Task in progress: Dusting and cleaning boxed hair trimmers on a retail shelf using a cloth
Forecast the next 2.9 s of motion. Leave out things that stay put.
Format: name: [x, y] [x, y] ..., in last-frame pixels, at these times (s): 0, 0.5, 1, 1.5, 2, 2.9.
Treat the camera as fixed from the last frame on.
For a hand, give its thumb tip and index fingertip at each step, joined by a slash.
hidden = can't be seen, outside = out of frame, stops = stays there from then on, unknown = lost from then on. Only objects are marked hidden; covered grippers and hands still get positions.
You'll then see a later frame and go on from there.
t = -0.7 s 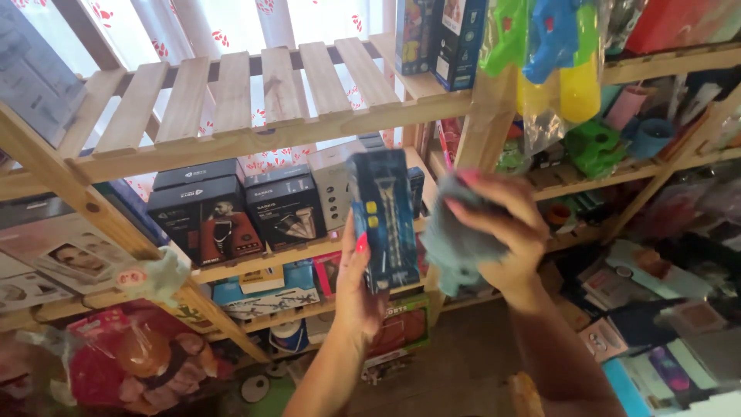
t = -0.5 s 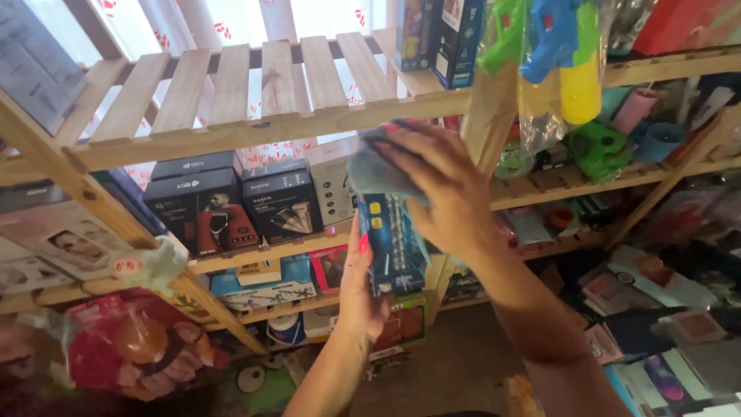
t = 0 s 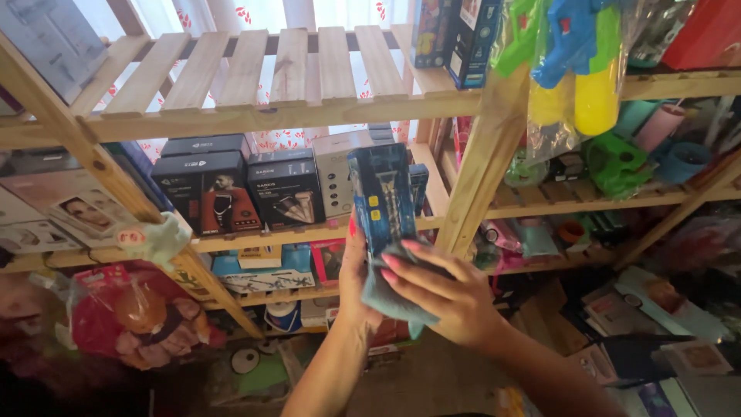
blue hair trimmer box: [386, 212] [374, 230] [352, 230] [325, 195] [351, 202] [338, 198]
grey-blue cleaning cloth: [402, 290] [432, 311] [358, 208] [359, 278] [409, 278] [350, 232]
left hand: [360, 232]/[377, 205] [351, 276]/[394, 222] [327, 236]/[323, 208] [302, 214]/[305, 191] [320, 204]/[368, 181] [335, 225]/[336, 199]
right hand: [395, 285]/[386, 272] [414, 300]/[421, 299] [371, 222]/[358, 180] [346, 261]/[350, 260] [395, 260]/[403, 263] [339, 283]/[330, 218]

